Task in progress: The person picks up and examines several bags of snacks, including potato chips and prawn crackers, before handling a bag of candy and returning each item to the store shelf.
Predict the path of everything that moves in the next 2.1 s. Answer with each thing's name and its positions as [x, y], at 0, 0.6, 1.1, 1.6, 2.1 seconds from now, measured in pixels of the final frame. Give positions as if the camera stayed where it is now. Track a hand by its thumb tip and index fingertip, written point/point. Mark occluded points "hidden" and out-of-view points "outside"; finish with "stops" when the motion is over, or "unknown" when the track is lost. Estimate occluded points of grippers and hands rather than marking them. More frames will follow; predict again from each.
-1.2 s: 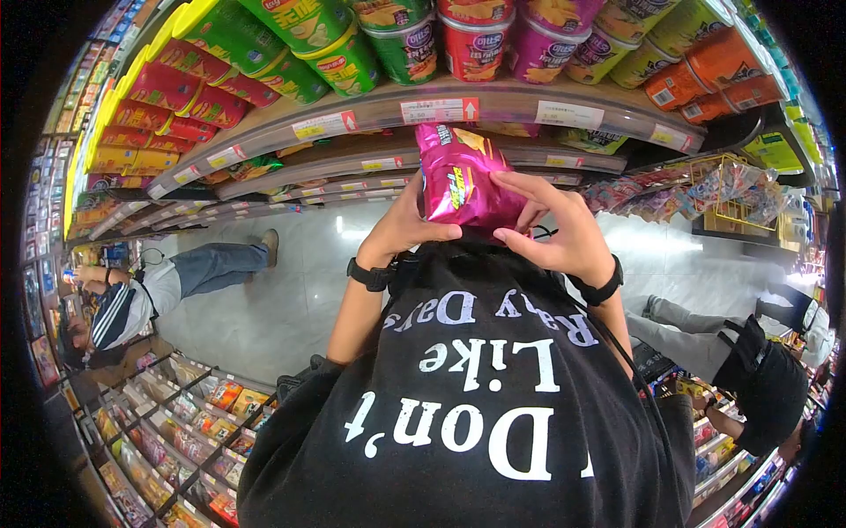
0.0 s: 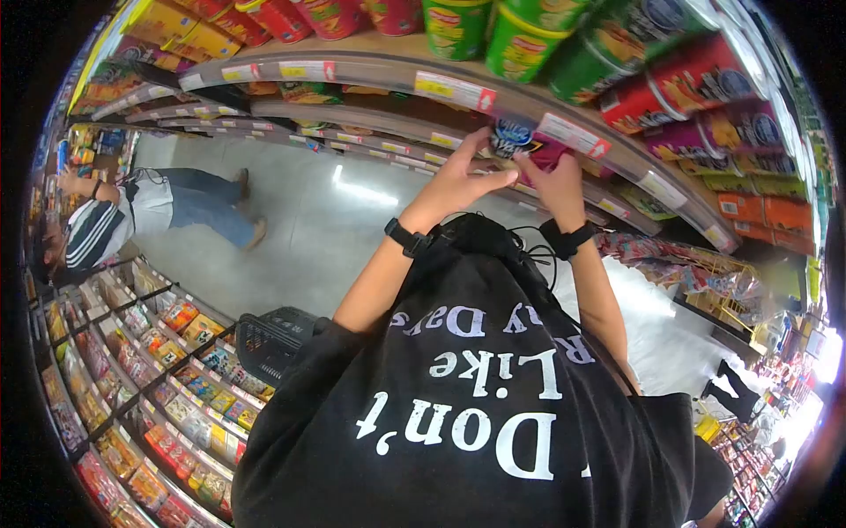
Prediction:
left hand: [514, 175]/[500, 133] [401, 128]/[410, 126] [397, 98]/[398, 87] [403, 94]/[404, 82] [378, 131]/[389, 131]
right hand: [517, 160]/[531, 153] [529, 140]/[537, 130] [484, 142]/[485, 139] [447, 123]/[453, 116] [422, 159]/[433, 158]

